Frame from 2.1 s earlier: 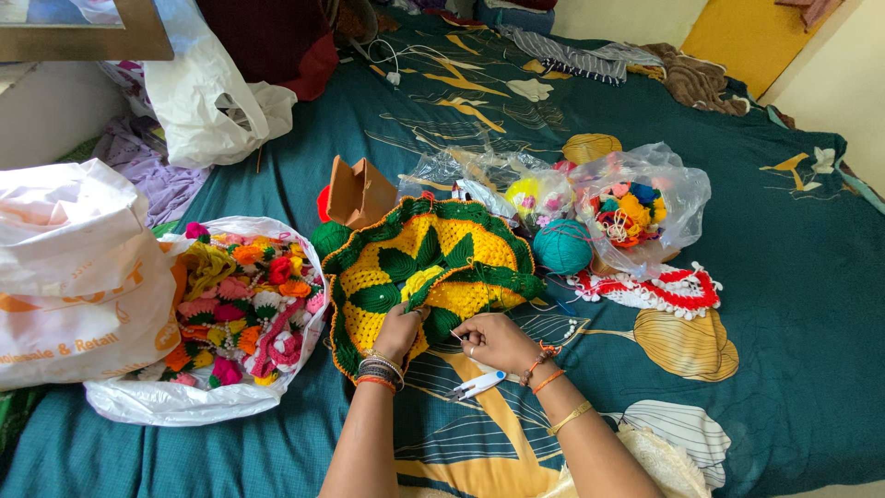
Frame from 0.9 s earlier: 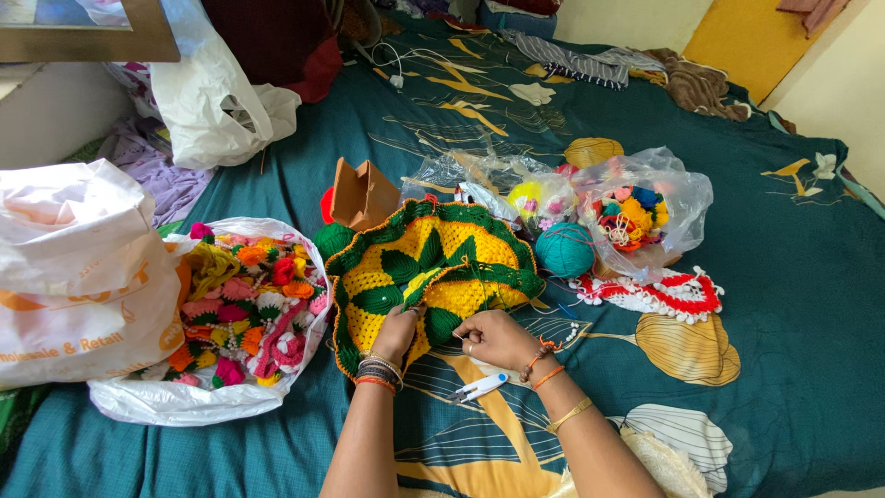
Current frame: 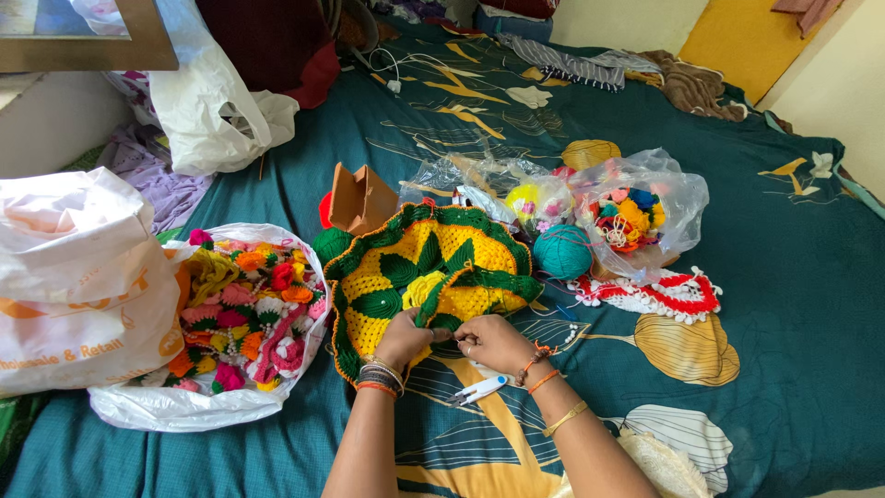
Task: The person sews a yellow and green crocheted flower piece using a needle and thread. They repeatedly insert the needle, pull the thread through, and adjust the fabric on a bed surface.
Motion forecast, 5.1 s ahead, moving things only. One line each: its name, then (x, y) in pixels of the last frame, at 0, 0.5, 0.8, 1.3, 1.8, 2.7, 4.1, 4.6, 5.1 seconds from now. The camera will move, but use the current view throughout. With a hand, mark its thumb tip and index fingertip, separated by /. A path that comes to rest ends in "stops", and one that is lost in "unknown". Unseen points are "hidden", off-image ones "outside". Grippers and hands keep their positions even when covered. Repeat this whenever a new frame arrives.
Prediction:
yellow and green crocheted flower mat: (427, 289) (428, 289) (427, 288) (427, 290) (430, 296) (444, 303) stops
sewing needle with green thread: (452, 336) (452, 336) (454, 339) (454, 343) (455, 338) (457, 331) (476, 279) (552, 181) (456, 343)
left hand: (447, 336)/(439, 318) (446, 334)/(442, 308) (450, 340)/(448, 320) (450, 338)/(450, 318) (454, 352)/(453, 330) (480, 408)/(463, 376) (452, 390)/(458, 365) (451, 389)/(451, 350) (452, 390)/(455, 354)
right hand: (461, 347)/(456, 338) (460, 346)/(457, 339) (457, 343)/(461, 341) (453, 346)/(466, 338) (492, 339)/(489, 293) (458, 333)/(463, 332) (479, 269)/(480, 274) (557, 183)/(555, 180) (463, 349)/(462, 342)

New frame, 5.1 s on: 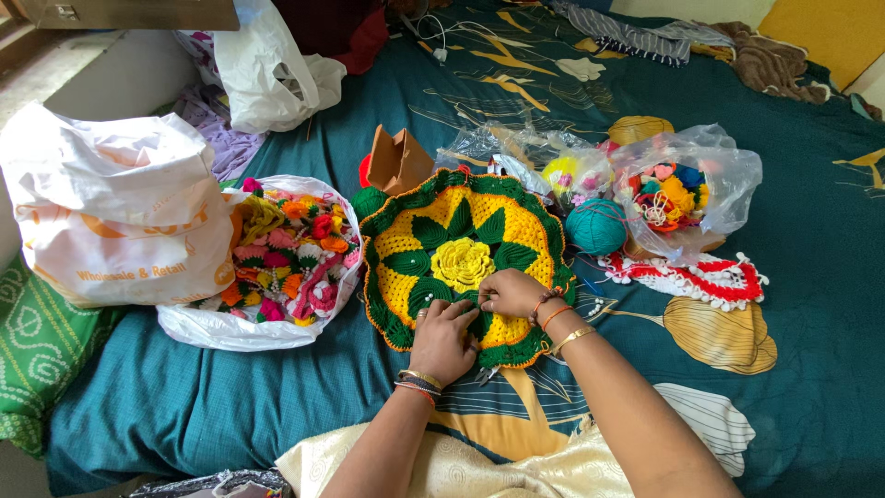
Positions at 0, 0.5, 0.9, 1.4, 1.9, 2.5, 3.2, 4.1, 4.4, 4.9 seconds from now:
sewing needle with green thread: (480, 303) (490, 249) (508, 180) (571, 122) (626, 86) (481, 261) (480, 298) (477, 297) (475, 295) (477, 290)
left hand: (471, 342)/(476, 310) (471, 344)/(477, 313) (473, 342)/(477, 313) (473, 344)/(476, 314) (473, 343)/(475, 315) (474, 343)/(476, 319) (423, 304)/(426, 297) (432, 292)/(428, 288) (469, 293)/(469, 284) (459, 289)/(460, 281)
right hand: (485, 309)/(485, 303) (493, 249)/(498, 246) (510, 187)/(512, 184) (575, 117)/(578, 117) (631, 86)/(635, 83) (480, 263)/(481, 261) (489, 301)/(481, 299) (487, 299)/(481, 298) (484, 302)/(475, 299) (485, 298)/(483, 291)

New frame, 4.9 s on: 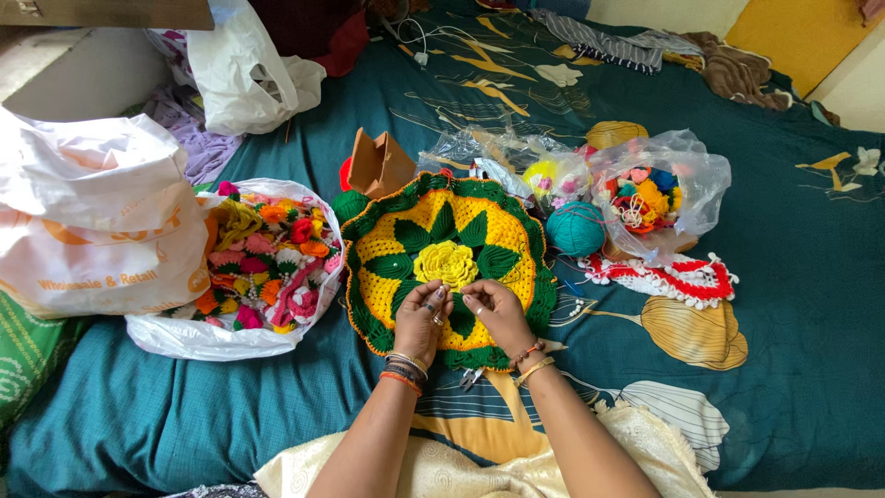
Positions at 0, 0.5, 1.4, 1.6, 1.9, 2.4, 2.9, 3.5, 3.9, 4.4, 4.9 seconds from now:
sewing needle with green thread: (456, 292) (445, 298) (446, 295) (446, 294) (450, 296) (450, 287) (449, 262) (473, 252) (462, 290) (558, 112) (452, 290)
left hand: (438, 292)/(439, 283) (434, 293)/(435, 286) (431, 290)/(433, 284) (433, 290)/(433, 284) (440, 293)/(437, 281) (446, 298)/(447, 291) (459, 303)/(461, 300) (459, 305)/(460, 302) (458, 303)/(459, 299) (461, 308)/(460, 303) (453, 303)/(453, 300)
right hand: (464, 300)/(462, 293) (456, 313)/(452, 302) (455, 311)/(453, 300) (454, 310)/(453, 301) (454, 306)/(462, 298) (457, 297)/(453, 287) (459, 252)/(460, 252) (470, 251)/(473, 252) (462, 292)/(469, 290) (559, 113)/(566, 120) (454, 298)/(461, 281)

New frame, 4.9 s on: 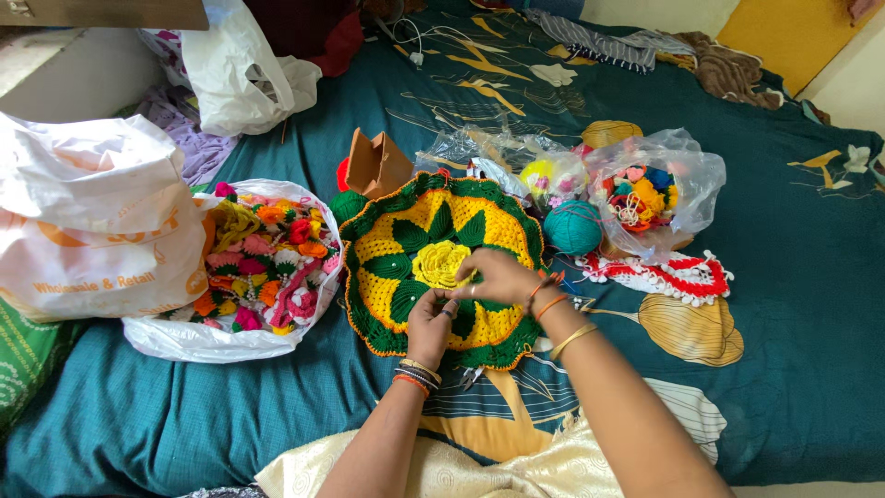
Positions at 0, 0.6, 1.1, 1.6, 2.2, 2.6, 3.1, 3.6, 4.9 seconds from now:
sewing needle with green thread: (455, 289) (459, 277) (460, 278) (463, 269) (476, 242) (498, 237) (456, 297) (461, 291) (461, 299)
left hand: (455, 302)/(456, 299) (457, 298)/(455, 295) (461, 299)/(446, 283) (459, 298)/(459, 292) (461, 300)/(459, 299) (457, 300)/(456, 296) (441, 296)/(440, 292) (438, 324)/(436, 305) (446, 324)/(440, 313)
right hand: (457, 297)/(463, 280) (463, 277)/(468, 271) (465, 280)/(468, 275) (465, 267)/(471, 263) (477, 247)/(484, 239) (501, 239)/(507, 235) (463, 304)/(461, 296) (472, 294)/(458, 289) (465, 307)/(467, 299)

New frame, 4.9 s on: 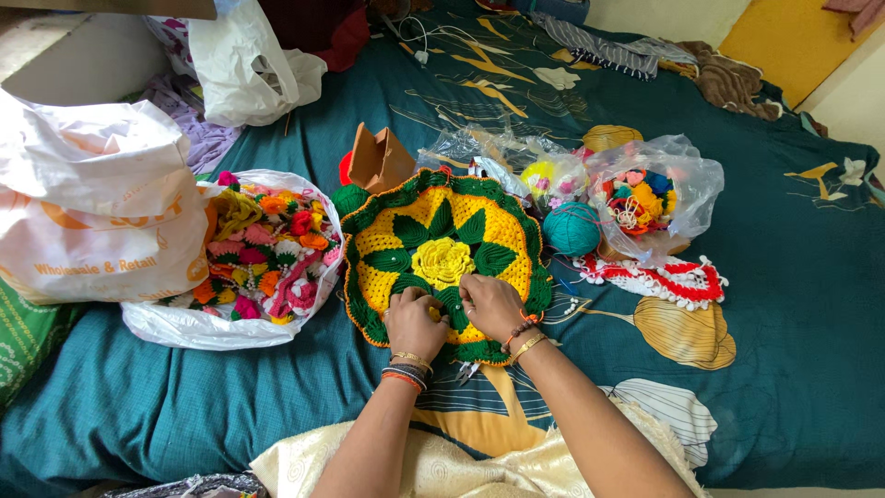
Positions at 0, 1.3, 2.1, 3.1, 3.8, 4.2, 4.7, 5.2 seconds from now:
left hand: (445, 320)/(439, 308) (447, 321)/(440, 308) (446, 321)/(439, 308) (466, 329)/(458, 294) (444, 324)/(451, 307) (441, 320)/(451, 303) (449, 318)/(446, 296) (435, 317)/(446, 292)
right hand: (464, 303)/(467, 295) (466, 300)/(466, 294) (457, 299)/(454, 296) (483, 306)/(474, 297) (482, 292)/(482, 267) (462, 274)/(465, 264) (447, 278)/(444, 271) (466, 362)/(460, 361)

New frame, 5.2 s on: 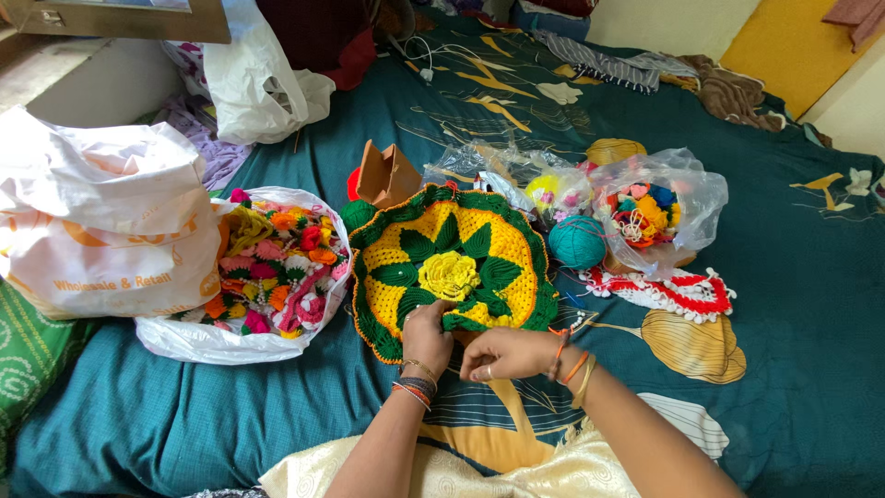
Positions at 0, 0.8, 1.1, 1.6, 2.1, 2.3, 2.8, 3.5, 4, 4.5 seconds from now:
sewing needle with green thread: hidden hidden (454, 310) (458, 301) (476, 303) (504, 314) (628, 238) (451, 285) (457, 328) (465, 336)
left hand: (442, 330)/(452, 305) (431, 304)/(426, 288) (433, 303)/(424, 288) (450, 307)/(437, 299) (451, 306)/(439, 297) (448, 305)/(437, 296) (446, 304)/(435, 298) (427, 307)/(422, 276) (451, 315)/(447, 309) (447, 311)/(444, 308)
right hand: (473, 375)/(467, 374) (460, 328)/(464, 306) (459, 321)/(462, 311) (470, 321)/(471, 315) (482, 308)/(482, 306) (506, 319)/(515, 316) (623, 252)/(628, 233) (461, 304)/(450, 283) (463, 331)/(472, 326) (473, 346)/(481, 342)

